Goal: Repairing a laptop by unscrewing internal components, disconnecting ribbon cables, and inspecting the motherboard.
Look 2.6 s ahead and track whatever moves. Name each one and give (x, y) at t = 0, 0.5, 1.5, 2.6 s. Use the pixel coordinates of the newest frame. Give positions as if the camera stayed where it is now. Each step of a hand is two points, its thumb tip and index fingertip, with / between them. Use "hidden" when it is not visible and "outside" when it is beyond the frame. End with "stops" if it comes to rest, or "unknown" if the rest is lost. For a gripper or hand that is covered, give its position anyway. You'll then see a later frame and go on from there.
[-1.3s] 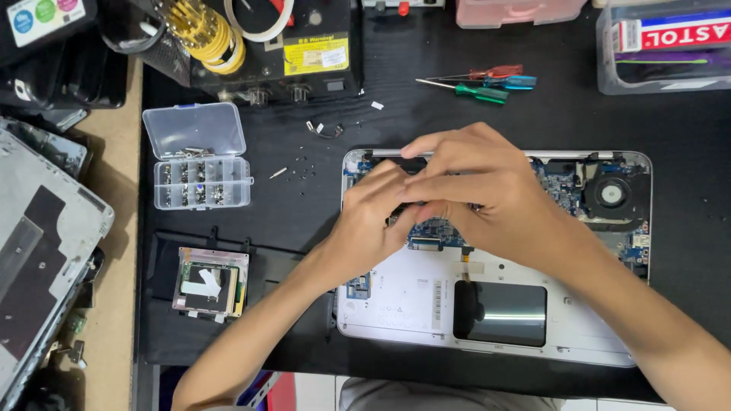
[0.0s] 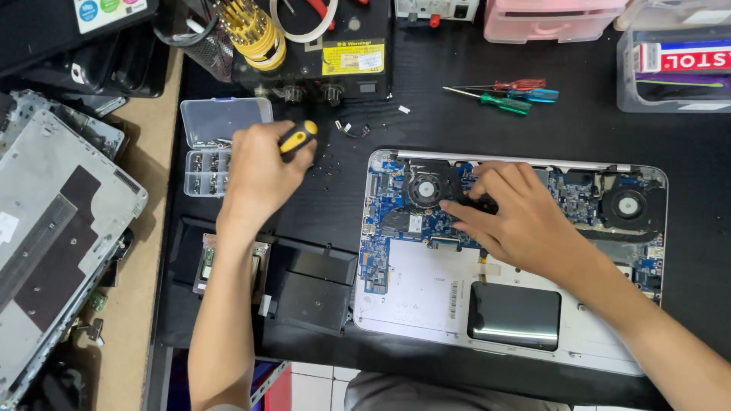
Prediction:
yellow and black screwdriver: (296, 139) (328, 154) (325, 151) (409, 290)
left hand: (310, 146)/(303, 154) (325, 165)/(324, 159) (362, 157)/(355, 169) (406, 226)/(414, 216)
right hand: (455, 224)/(443, 202) (455, 223)/(444, 203) (465, 219)/(450, 208) (429, 223)/(409, 218)

